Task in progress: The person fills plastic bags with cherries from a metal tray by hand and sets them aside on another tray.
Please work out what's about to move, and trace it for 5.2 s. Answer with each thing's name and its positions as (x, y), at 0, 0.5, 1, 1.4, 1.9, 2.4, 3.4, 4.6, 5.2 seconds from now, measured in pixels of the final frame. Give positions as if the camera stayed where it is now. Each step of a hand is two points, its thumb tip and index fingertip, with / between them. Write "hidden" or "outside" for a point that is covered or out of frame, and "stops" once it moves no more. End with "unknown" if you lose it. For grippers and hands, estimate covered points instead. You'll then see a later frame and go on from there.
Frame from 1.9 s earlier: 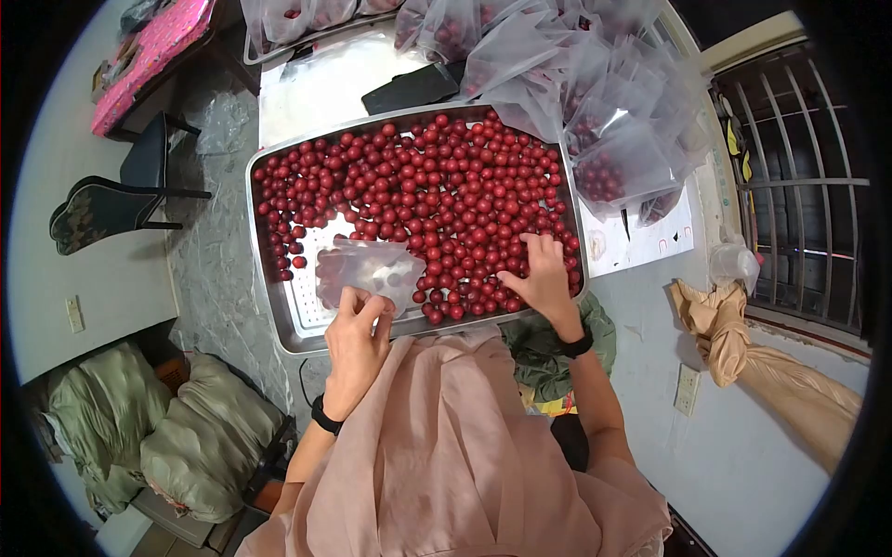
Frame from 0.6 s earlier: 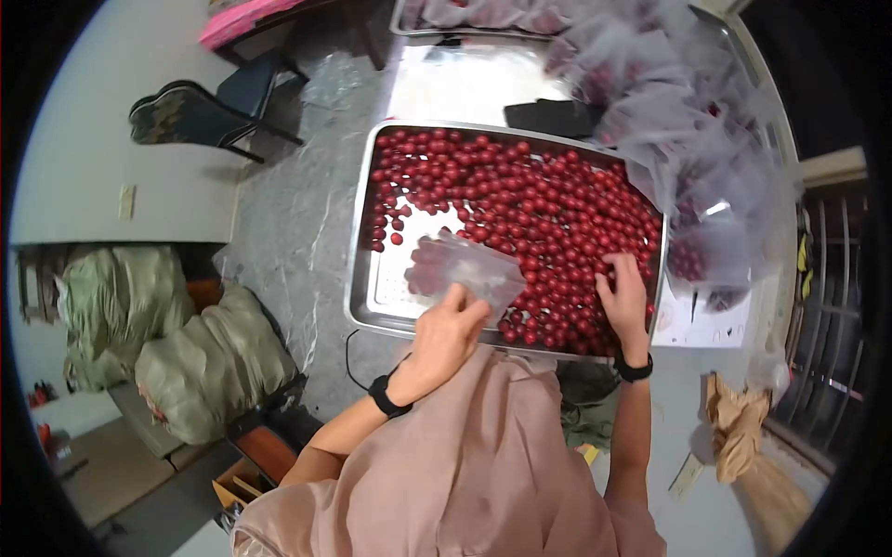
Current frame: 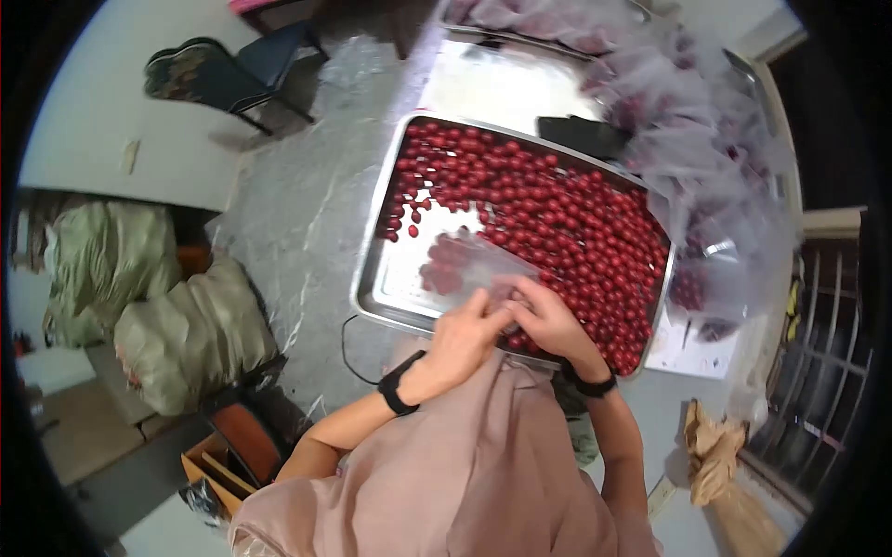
clear plastic bag with a few cherries: (474, 269) (487, 273) (502, 280) (504, 281) (505, 279) (504, 278) (500, 277) (502, 277) (492, 270)
left hand: (492, 328)/(505, 318) (487, 324)/(496, 323) (491, 320)/(499, 318) (494, 318)/(502, 316) (499, 317)/(504, 315) (497, 317)/(502, 316) (492, 322)/(499, 318) (490, 316)/(497, 311) (476, 302)/(477, 300)
right hand: (507, 306)/(496, 283) (452, 281)/(438, 269) (611, 331)/(608, 319) (612, 370)/(640, 346) (605, 356)/(631, 327) (605, 314)/(619, 293) (662, 315)/(657, 300) (611, 301)/(631, 281) (597, 352)/(630, 337)

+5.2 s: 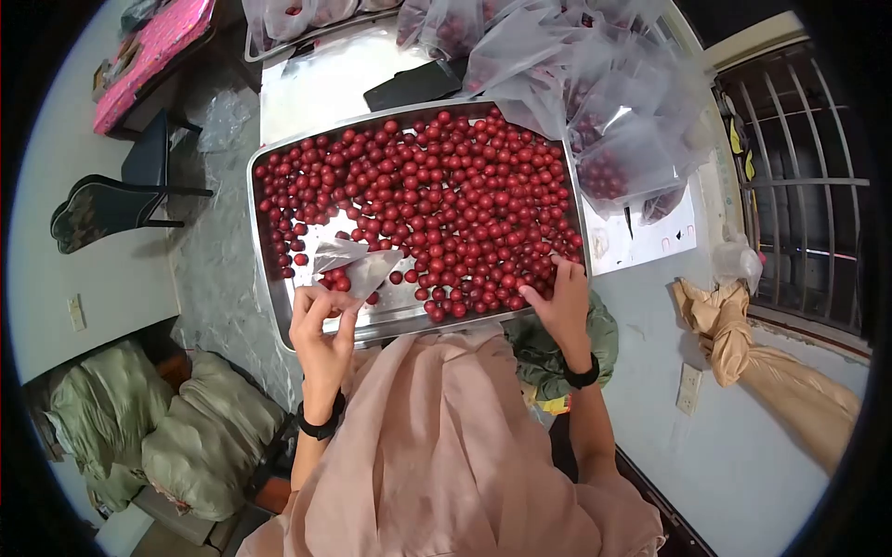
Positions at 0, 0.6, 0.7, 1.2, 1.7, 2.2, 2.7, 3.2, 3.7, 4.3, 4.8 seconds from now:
clear plastic bag with a few cherries: (351, 269) (357, 268) (356, 267) (356, 267) (357, 272) (356, 273) (347, 276) (330, 276) (327, 279) (311, 281) (289, 291)
red cherry: hidden hidden hidden hidden (531, 236) (524, 241) (409, 284) hidden hidden hidden hidden
left hand: (352, 305)/(349, 303) (358, 304)/(354, 300) (359, 303)/(354, 301) (359, 307)/(355, 301) (359, 315)/(358, 307) (359, 315)/(357, 308) (359, 320)/(358, 313) (358, 329)/(355, 322) (361, 334)/(359, 326) (326, 328)/(320, 319) (292, 323)/(283, 324)
right hand: (525, 288)/(554, 257) (532, 250)/(537, 231) (526, 246)/(528, 226) (528, 240)/(522, 226) (524, 246)/(529, 229) (522, 250)/(522, 233) (416, 295)/(394, 275) (372, 299)/(345, 280) (359, 310)/(345, 299) (341, 281)/(326, 281) (309, 259)/(304, 255)

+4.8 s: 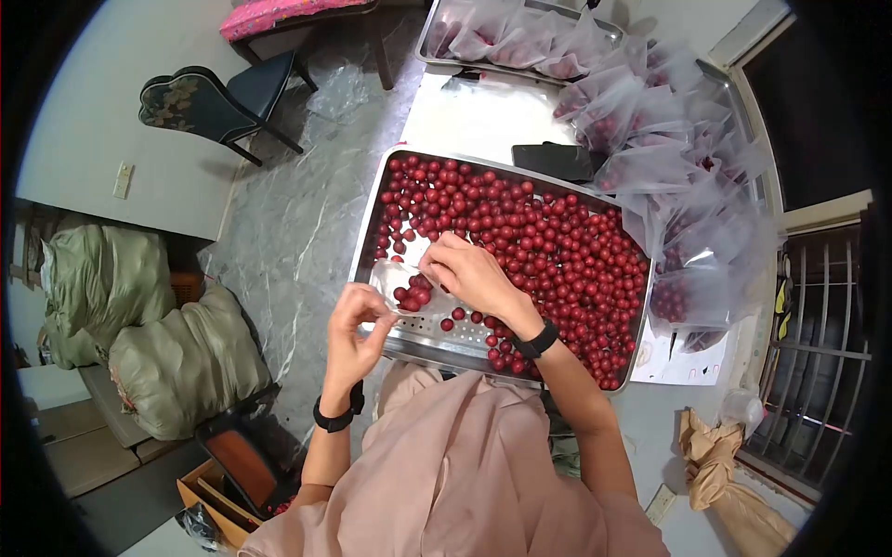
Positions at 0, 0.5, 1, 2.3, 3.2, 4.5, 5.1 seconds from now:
clear plastic bag with a few cherries: (404, 288) (394, 279) (392, 268) (416, 283) (422, 283) (425, 283) (418, 287)
left hand: (394, 317)/(388, 315) (375, 293)/(365, 261) (373, 294)/(342, 258) (400, 303)/(393, 269) (403, 302)/(396, 268) (404, 302)/(404, 271) (406, 309)/(406, 287)
right hand: (434, 270)/(429, 264) (415, 256)/(416, 254) (429, 252)/(425, 250) (557, 374)/(581, 354) (604, 328)/(616, 318) (600, 357)/(609, 347) (564, 357)/(574, 344)

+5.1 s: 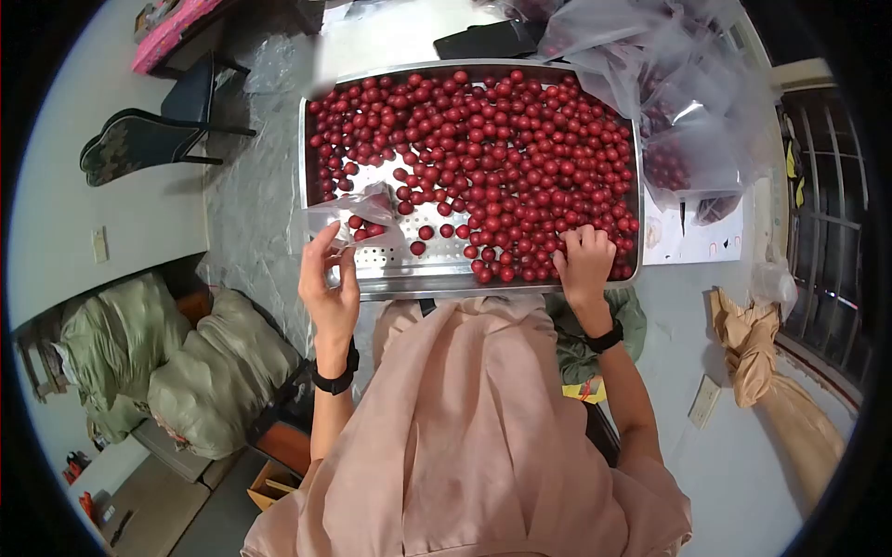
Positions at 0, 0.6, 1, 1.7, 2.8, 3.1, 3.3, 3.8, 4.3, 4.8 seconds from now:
clear plastic bag with a few cherries: (351, 220) (372, 223) (362, 226) (364, 227) (375, 226) (374, 226) (376, 226) (376, 226) (359, 233) (362, 227)
red cherry: hidden hidden hidden hidden hidden hidden hidden (536, 238) (391, 246) hidden
left hand: (348, 248)/(335, 224) (366, 263)/(367, 250) (372, 270)/(375, 259) (378, 266)/(382, 258) (367, 266)/(370, 260) (367, 264)/(370, 259) (368, 264)/(371, 259) (368, 267)/(371, 260) (375, 273)/(379, 265) (376, 270)/(378, 266)
right hand: (559, 252)/(565, 235) (489, 254)/(475, 228) (396, 234)/(366, 216) (392, 234)/(377, 234) (523, 244)/(516, 224) (536, 247)/(532, 226) (539, 252)/(538, 231) (532, 249)/(535, 226) (399, 257)/(380, 237) (360, 227)/(347, 225)

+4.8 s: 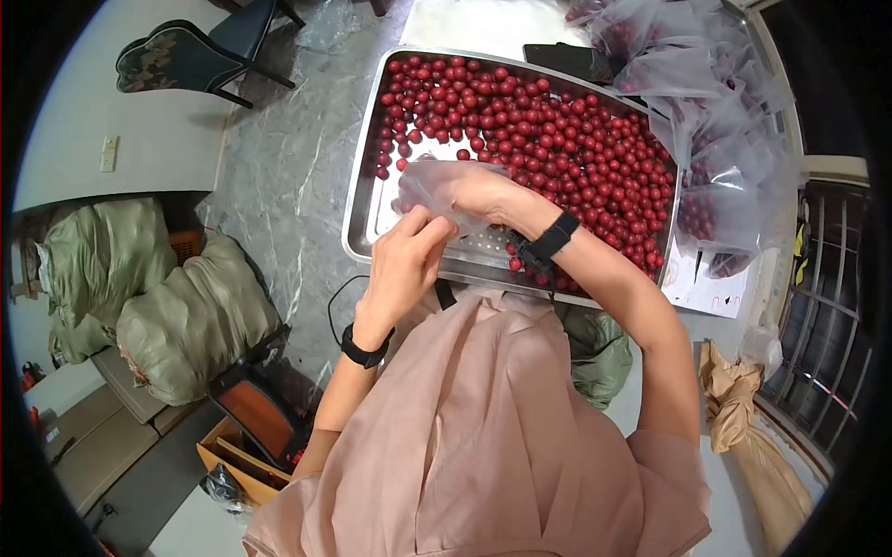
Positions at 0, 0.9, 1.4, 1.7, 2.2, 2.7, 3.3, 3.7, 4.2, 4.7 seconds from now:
red cherry: hidden (542, 277) (542, 274) (530, 259) (458, 215) (467, 210) hidden hidden hidden hidden
right hand: (423, 192)/(407, 187) (560, 276)/(541, 267) (554, 275)/(546, 262) (532, 272)/(524, 250) (460, 219)/(439, 197) (475, 218)/(471, 204) (422, 191)/(404, 188) (552, 233)/(542, 227) (552, 276)/(573, 264) (550, 271)/(558, 249)

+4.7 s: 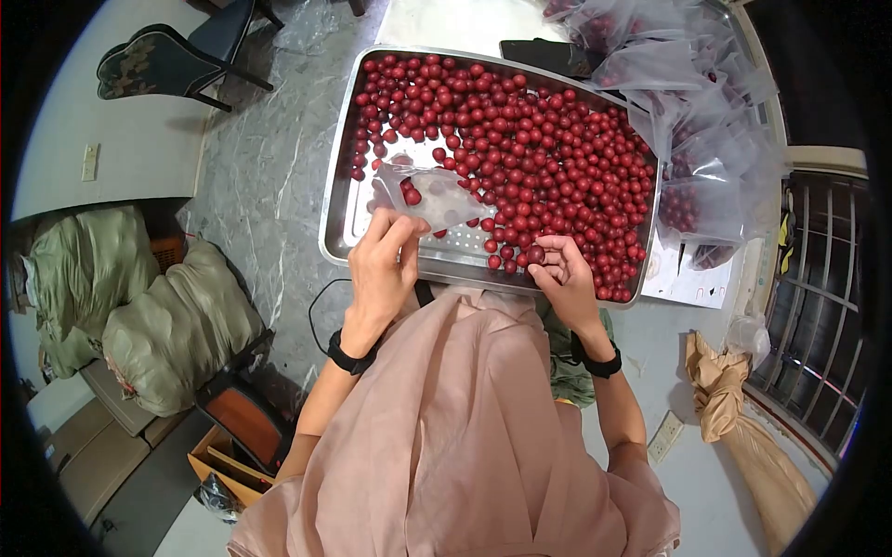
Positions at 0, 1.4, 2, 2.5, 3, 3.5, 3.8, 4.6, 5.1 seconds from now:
dark red cherry: (535, 253) (632, 184) (694, 118) hidden hidden hidden hidden hidden hidden
right hand: (529, 268)/(537, 246) (643, 192)/(637, 174) (700, 118)/(696, 111) (666, 120)/(663, 114) (651, 116)/(657, 108) (645, 128)/(652, 119) (678, 114)/(678, 113) (669, 125)/(669, 120) (544, 242)/(548, 228)

